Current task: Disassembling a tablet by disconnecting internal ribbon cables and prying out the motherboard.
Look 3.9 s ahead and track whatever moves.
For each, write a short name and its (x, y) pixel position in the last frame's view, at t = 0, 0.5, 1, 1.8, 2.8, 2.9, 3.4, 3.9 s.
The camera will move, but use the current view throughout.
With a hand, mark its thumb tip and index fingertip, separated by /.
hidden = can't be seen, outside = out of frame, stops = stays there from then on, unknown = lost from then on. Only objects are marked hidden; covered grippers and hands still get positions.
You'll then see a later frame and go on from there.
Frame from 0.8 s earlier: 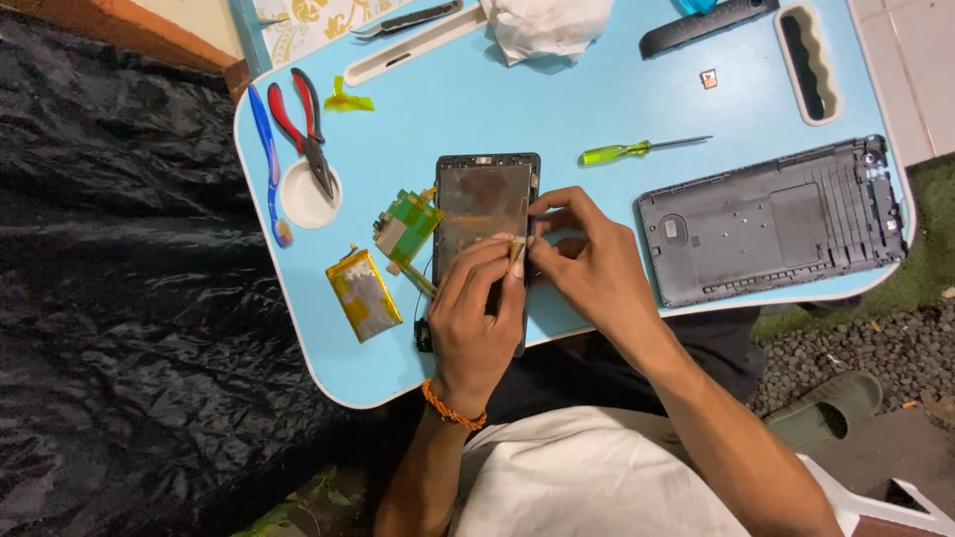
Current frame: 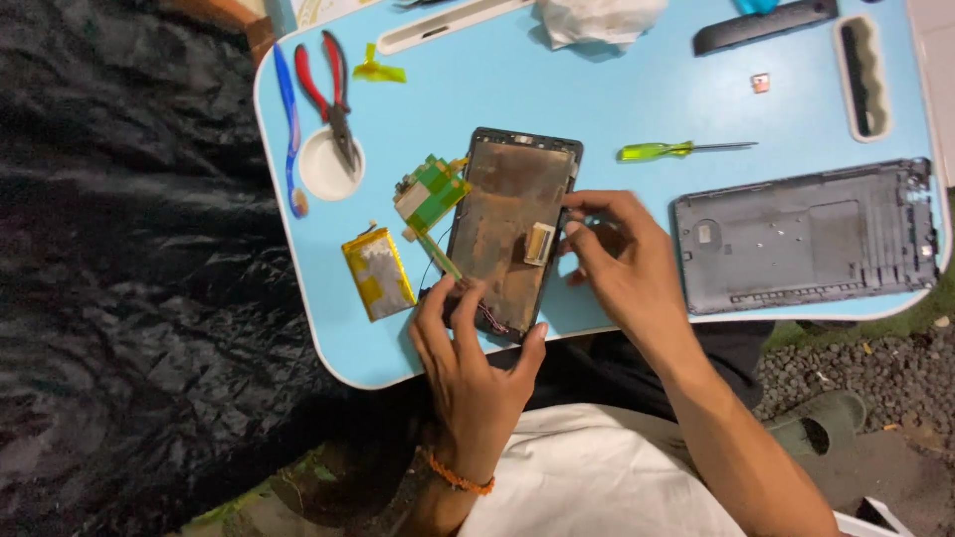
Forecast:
green motherboard: (430, 195) (413, 208) (420, 207) (417, 208) (418, 196) (423, 189) (432, 181) (436, 178)
left hand: (538, 322)/(483, 289) (526, 290)/(481, 283) (528, 280)/(475, 231) (527, 292)/(481, 226) (535, 317)/(460, 266) (525, 317)/(443, 280) (509, 352)/(441, 309) (474, 326)/(442, 292)
right hand: (571, 220)/(561, 206) (567, 225)/(543, 220) (575, 242)/(537, 218) (550, 272)/(535, 203) (547, 262)/(544, 204) (538, 266)/(552, 206) (543, 288)/(570, 231) (553, 304)/(584, 237)

